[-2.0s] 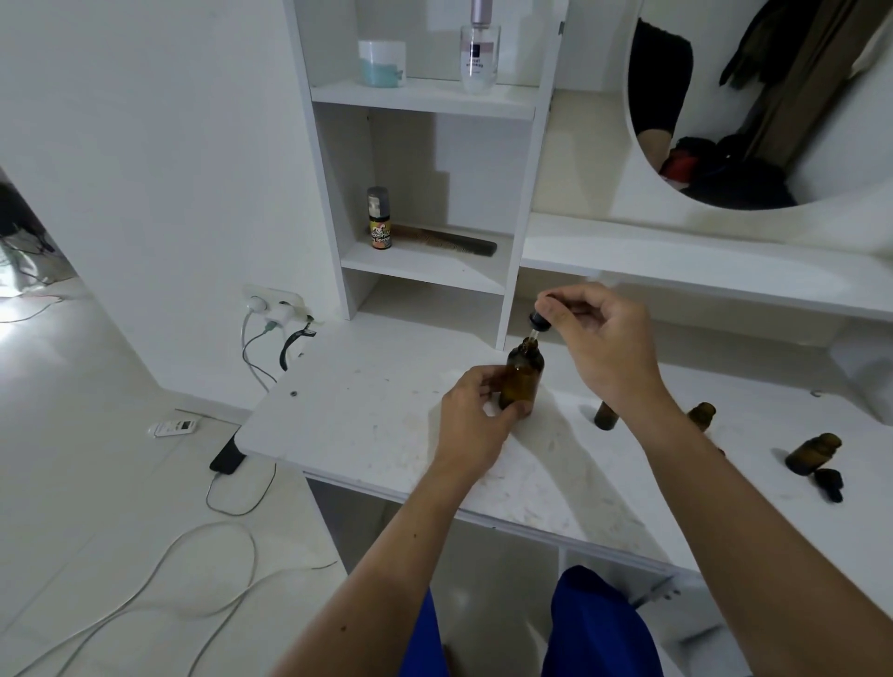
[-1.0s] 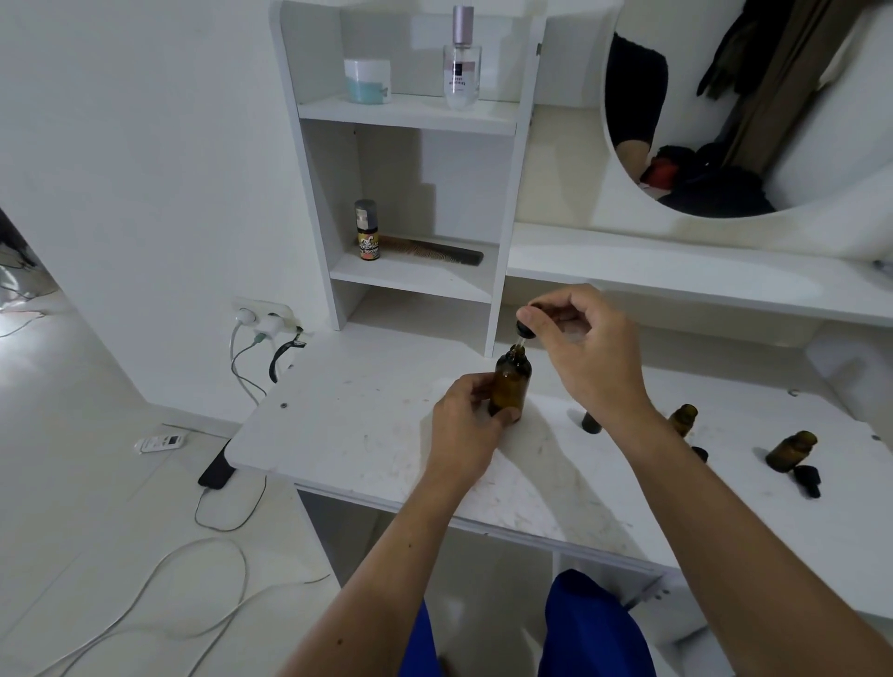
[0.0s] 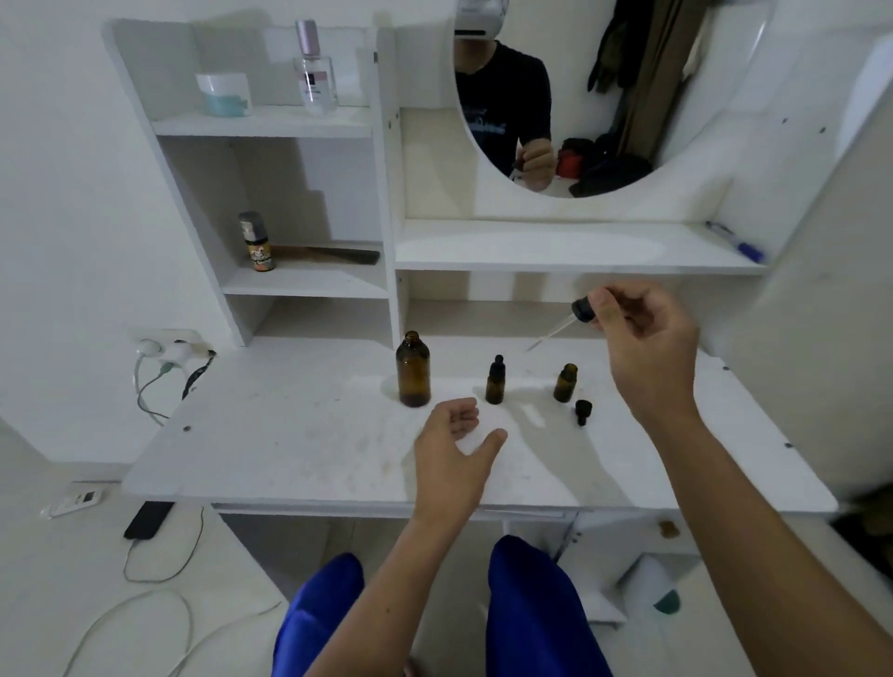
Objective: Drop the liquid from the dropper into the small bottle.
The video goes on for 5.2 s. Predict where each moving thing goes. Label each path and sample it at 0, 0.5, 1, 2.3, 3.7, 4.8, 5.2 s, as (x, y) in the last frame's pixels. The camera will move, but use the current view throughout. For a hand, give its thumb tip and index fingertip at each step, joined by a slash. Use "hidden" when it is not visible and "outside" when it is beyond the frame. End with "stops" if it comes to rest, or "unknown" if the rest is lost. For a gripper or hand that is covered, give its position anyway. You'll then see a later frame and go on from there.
large glass dropper with black cap: (579, 313) (633, 328) (597, 341) (573, 299) (411, 325) (432, 283) (496, 293)
left hand: (502, 430)/(472, 401) (579, 398)/(551, 366) (573, 388)/(566, 373) (545, 427)/(526, 394) (424, 396)/(401, 367) (425, 395)/(398, 365) (440, 411)/(408, 389)
right hand: (598, 296)/(601, 293) (649, 310)/(657, 311) (601, 327)/(606, 328) (587, 279)/(587, 277) (408, 307)/(416, 313) (439, 263)/(442, 258) (507, 274)/(510, 267)

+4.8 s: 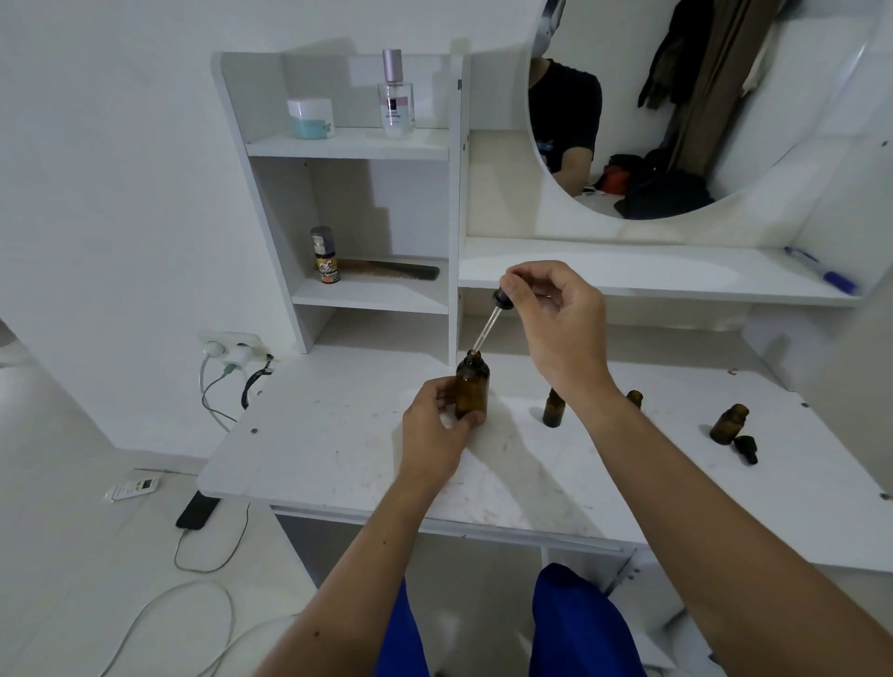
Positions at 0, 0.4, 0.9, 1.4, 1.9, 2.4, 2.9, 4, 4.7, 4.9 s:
large glass dropper with black cap: (501, 303) (565, 315) (688, 345) (680, 355) (654, 370) (671, 358) (643, 321) (499, 309) (475, 356) (474, 353)
left hand: (481, 413)/(454, 380) (498, 430)/(466, 406) (633, 450)/(601, 411) (636, 416)/(621, 393) (634, 417)/(624, 397) (635, 416)/(617, 392) (611, 452)/(592, 419) (483, 409)/(455, 383) stops
right hand: (509, 283)/(512, 278) (579, 297)/(582, 290) (714, 329)/(713, 323) (697, 339)/(702, 334) (664, 353)/(665, 359) (688, 341)/(683, 336) (669, 307)/(665, 297) (508, 293)/(505, 285) (476, 343)/(474, 334) (484, 345)/(484, 332)

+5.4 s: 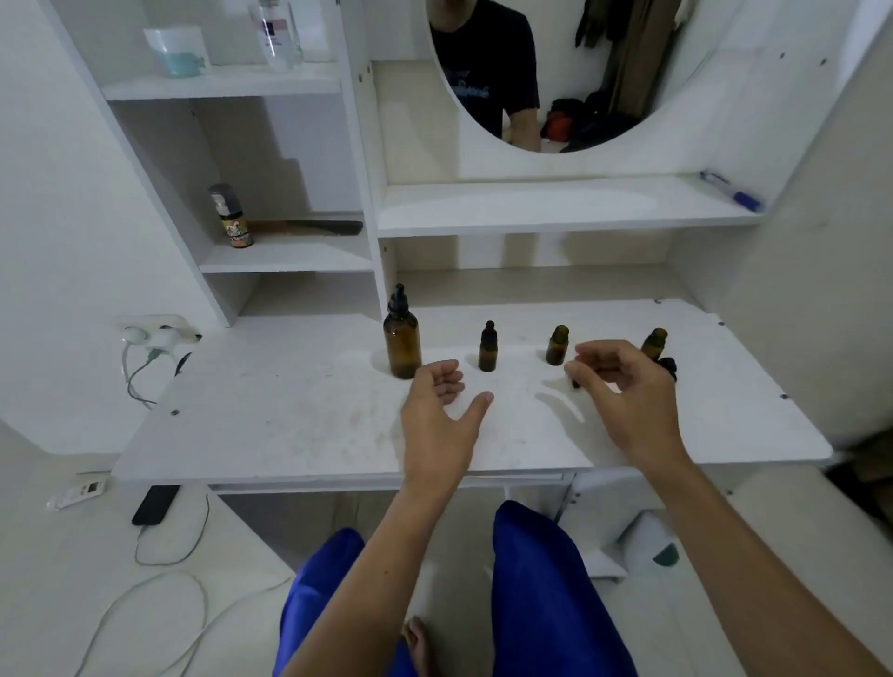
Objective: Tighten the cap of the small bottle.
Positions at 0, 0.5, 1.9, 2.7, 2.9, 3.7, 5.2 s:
small black dropper cap: (576, 382) (576, 382) (572, 315) (566, 330) stops
left hand: (490, 390)/(455, 364) (542, 362)/(536, 338) (555, 353)/(554, 338) stops
right hand: (569, 369)/(577, 352) (558, 391)/(580, 357) (581, 321)/(572, 304) (565, 330)/(564, 319) (561, 328)/(566, 319) (561, 333)/(568, 321) (562, 340)/(566, 331)

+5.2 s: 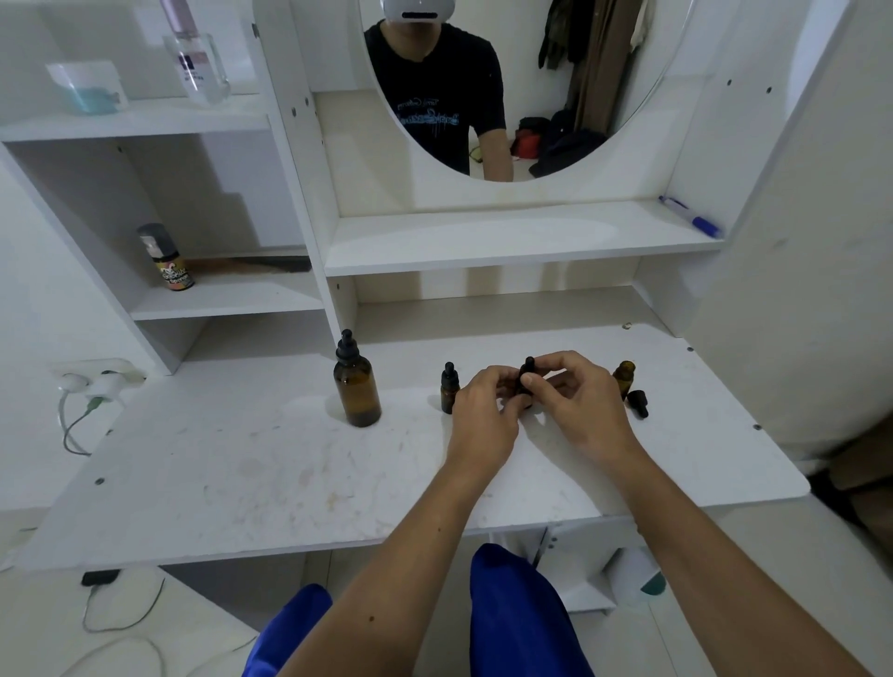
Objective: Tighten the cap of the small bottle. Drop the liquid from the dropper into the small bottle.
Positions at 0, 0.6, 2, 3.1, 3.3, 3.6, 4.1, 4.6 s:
large glass dropper with black cap: (346, 349) (346, 349) (344, 340) (566, 318) (635, 327) (690, 324) (683, 324) (658, 330)
left hand: (521, 391)/(518, 376) (468, 456)/(447, 419) (377, 410)/(345, 382) (477, 444)/(431, 410) (571, 451)/(532, 405) (622, 418)/(587, 376) (625, 384)/(612, 364) (621, 384)/(612, 367)
right hand: (527, 377)/(532, 367) (476, 346)/(481, 323) (337, 323)/(341, 323) (588, 301)/(593, 297) (660, 309)/(666, 309) (712, 308)/(721, 309) (704, 311)/(708, 310) (673, 317)/(675, 316)

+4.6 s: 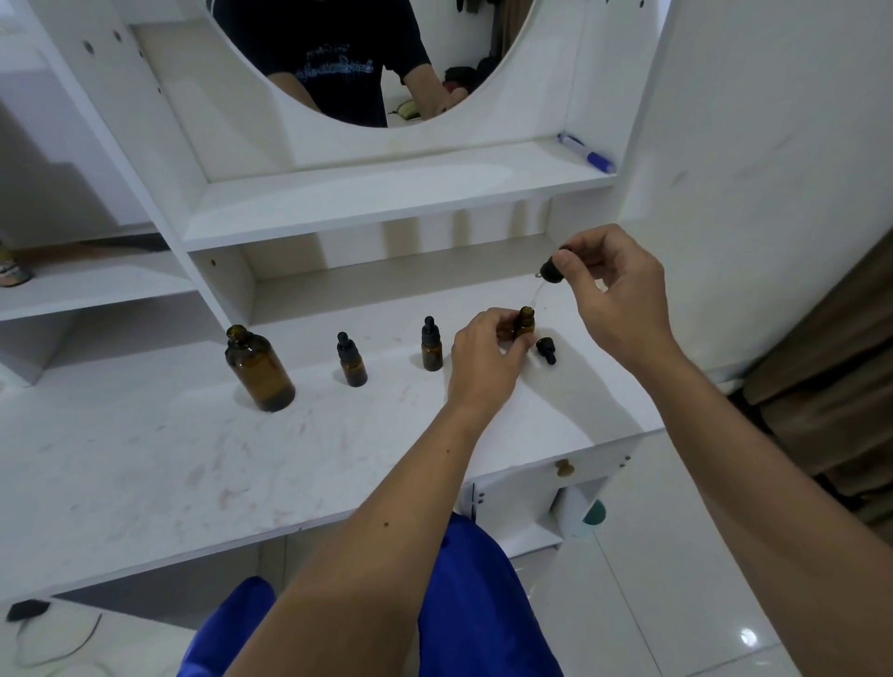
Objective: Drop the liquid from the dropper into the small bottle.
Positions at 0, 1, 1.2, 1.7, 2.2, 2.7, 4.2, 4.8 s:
large glass dropper with black cap: (551, 274) (539, 267) (535, 250) (377, 247) (211, 263) (202, 314) (286, 248) (545, 256)
left hand: (529, 333)/(519, 318) (527, 336)/(516, 318) (524, 340)/(502, 318) (366, 417)/(362, 392) (272, 399)/(224, 366) (269, 395)/(242, 366) (307, 426)/(252, 400) (517, 400)/(487, 355)
right hand: (562, 258)/(565, 257) (544, 249)/(541, 242) (540, 229)/(540, 225) (397, 224)/(394, 217) (225, 235)/(220, 225) (197, 292)/(203, 291) (301, 223)/(300, 211) (561, 231)/(559, 225)

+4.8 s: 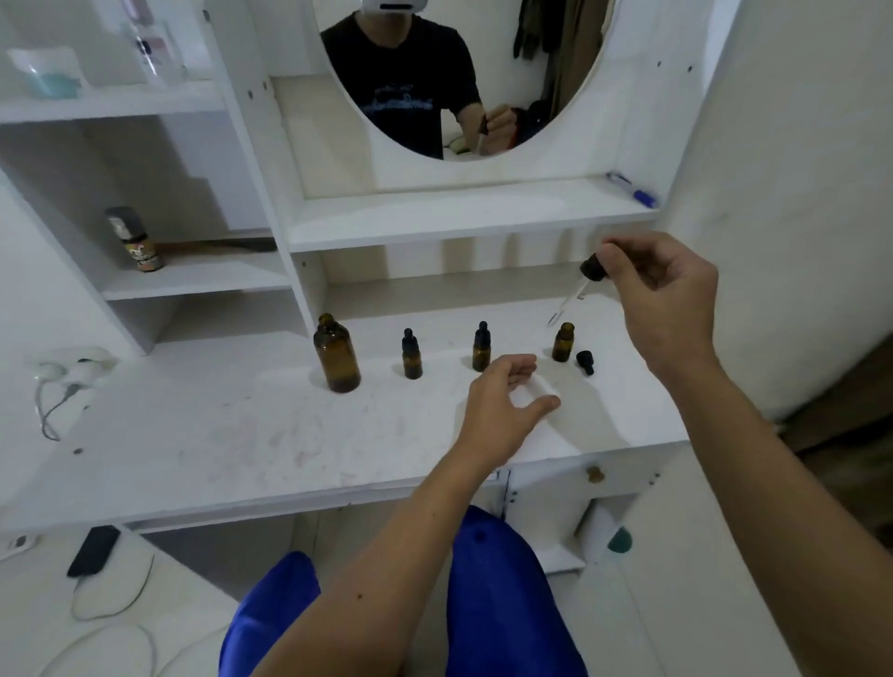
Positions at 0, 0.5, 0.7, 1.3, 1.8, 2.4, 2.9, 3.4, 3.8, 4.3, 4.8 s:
large glass dropper with black cap: (592, 272) (603, 277) (588, 286) (574, 298) (580, 269) (370, 264) (319, 261) (316, 297) (321, 297) (326, 281) (327, 258)
left hand: (557, 401)/(531, 360) (578, 354)/(552, 326) (567, 345)/(561, 330) (565, 347)/(561, 333) (570, 360)/(533, 327) (369, 410)/(354, 383) (345, 376)/(310, 346) (347, 374)/(324, 349) (345, 372)/(323, 348) (344, 372)/(321, 345) (339, 376)/(322, 353)
right hand: (607, 252)/(605, 248) (612, 263)/(613, 259) (595, 273)/(595, 269) (579, 285)/(577, 290) (590, 251)/(589, 246) (379, 246)/(375, 236) (322, 242)/(322, 233) (315, 278)/(312, 275) (321, 278)/(320, 279) (325, 263)/(334, 256) (327, 237)/(333, 228)

